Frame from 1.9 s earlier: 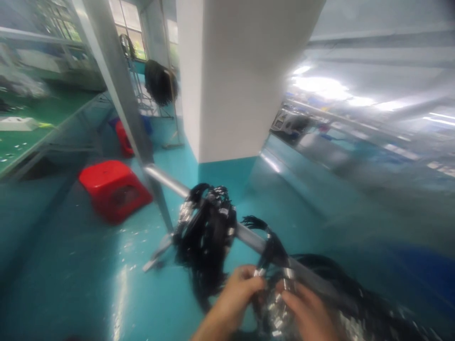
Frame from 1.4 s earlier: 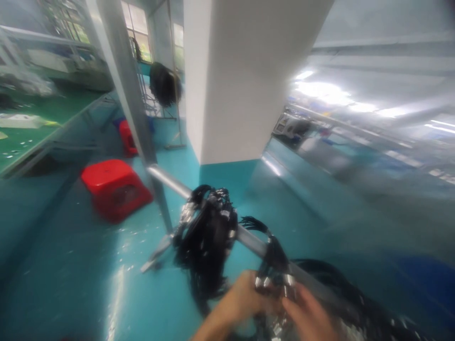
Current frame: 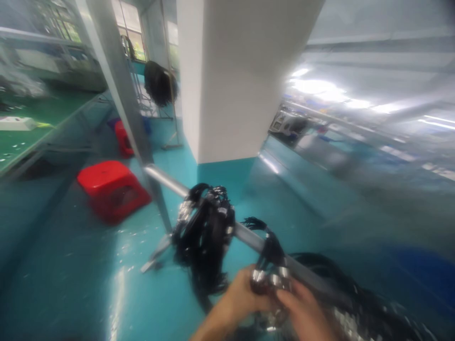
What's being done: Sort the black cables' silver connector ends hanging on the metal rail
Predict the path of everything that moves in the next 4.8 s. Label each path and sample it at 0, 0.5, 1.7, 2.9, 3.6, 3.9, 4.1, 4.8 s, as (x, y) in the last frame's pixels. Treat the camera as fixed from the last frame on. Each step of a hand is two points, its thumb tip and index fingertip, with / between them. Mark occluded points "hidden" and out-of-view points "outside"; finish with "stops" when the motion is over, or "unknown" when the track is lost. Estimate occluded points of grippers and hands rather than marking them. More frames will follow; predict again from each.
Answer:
black cable bundle with silver connectors: (271, 279) (272, 280) (271, 279) (268, 267) (272, 277) (269, 276) (271, 274) (269, 272)
left hand: (280, 309)/(277, 287) (273, 305)/(270, 287) (271, 292)/(270, 285) (259, 287)/(258, 288) (273, 309)/(267, 296) (267, 310)/(263, 294) (274, 322)/(267, 299) (264, 298)/(262, 296)
right hand: (280, 285)/(278, 277) (282, 289)/(278, 279) (281, 289)/(275, 279) (280, 288)/(274, 287) (291, 293)/(285, 296) (293, 299)/(284, 292) (291, 298)/(283, 289) (277, 286)/(276, 285)

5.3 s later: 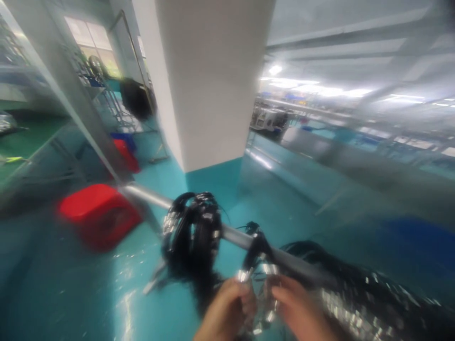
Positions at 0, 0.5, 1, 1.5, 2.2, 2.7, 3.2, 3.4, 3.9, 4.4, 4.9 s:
black cable bundle with silver connectors: (259, 275) (258, 277) (257, 279) (256, 277) (257, 273) (258, 277) (259, 274) (260, 272) (262, 265) (261, 268) (255, 273)
left hand: (251, 287)/(244, 298) (257, 299)/(257, 295) (256, 302)/(259, 293) (269, 310)/(266, 289) (250, 277)/(251, 288) (253, 282)/(255, 292) (255, 284)/(256, 290) (258, 287)/(260, 293) (261, 297)/(256, 301) (273, 299)/(266, 292) (255, 293)/(254, 299)
right hand: (276, 288)/(268, 286) (270, 288)/(267, 287) (270, 285)/(267, 286) (271, 283)/(267, 282) (271, 276)/(266, 286) (271, 279)/(265, 282) (267, 279)/(265, 286) (264, 282)/(265, 287) (270, 276)/(270, 280) (266, 277)/(264, 283) (282, 281)/(268, 282)

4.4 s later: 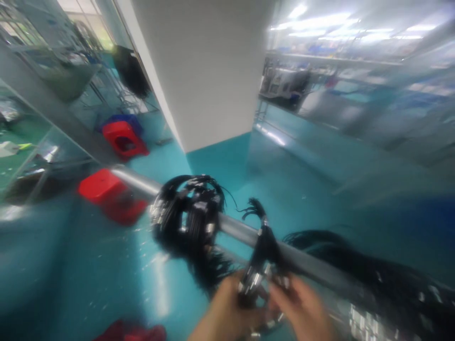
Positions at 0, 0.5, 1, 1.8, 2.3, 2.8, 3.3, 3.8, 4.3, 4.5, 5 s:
black cable bundle with silver connectors: (264, 268) (255, 278) (252, 279) (255, 276) (250, 282) (247, 281) (246, 282) (246, 282) (244, 278) stops
left hand: (278, 312)/(269, 298) (254, 304)/(254, 305) (247, 295)/(249, 300) (247, 307)/(246, 304) (259, 332)/(257, 298) (248, 330)/(252, 289) (237, 309)/(245, 301) (253, 330)/(256, 292) (237, 298)/(239, 294) (239, 302)/(239, 298) (239, 304)/(245, 294)
right hand: (270, 281)/(268, 283) (291, 298)/(273, 292) (275, 311)/(268, 286) (269, 301)/(264, 295) (259, 307)/(258, 286) (254, 307)/(251, 281) (262, 304)/(252, 284) (253, 303)/(248, 279) (261, 301)/(256, 289) (260, 307)/(254, 295) (256, 297)/(252, 291)

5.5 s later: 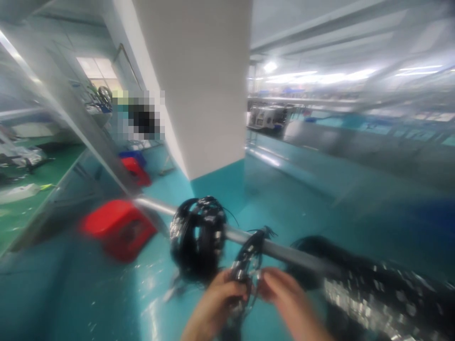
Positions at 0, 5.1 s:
left hand: (245, 292)/(249, 284) (258, 252)/(258, 257)

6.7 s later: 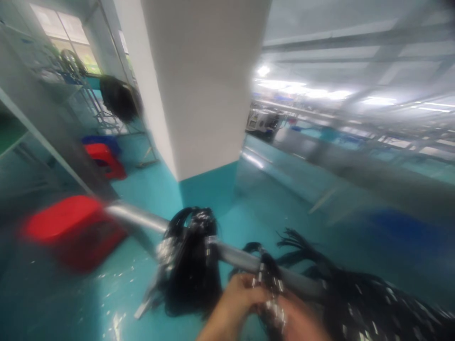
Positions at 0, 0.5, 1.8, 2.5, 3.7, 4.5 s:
left hand: (273, 297)/(274, 293) (270, 295)/(264, 290) (270, 296)/(272, 288) (275, 286)/(272, 291) (268, 298)/(270, 286) (261, 285)/(258, 282)

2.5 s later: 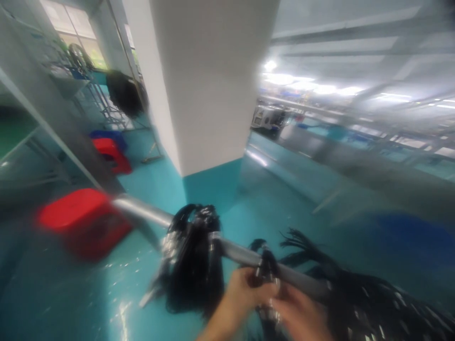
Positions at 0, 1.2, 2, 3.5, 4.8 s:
left hand: (278, 284)/(275, 289) (271, 295)/(273, 284) (263, 282)/(261, 279) (272, 284)/(273, 280) (270, 302)/(273, 294)
right hand: (274, 295)/(267, 281) (273, 293)/(268, 279) (279, 294)/(274, 286) (276, 297)/(270, 285) (279, 296)/(274, 285)

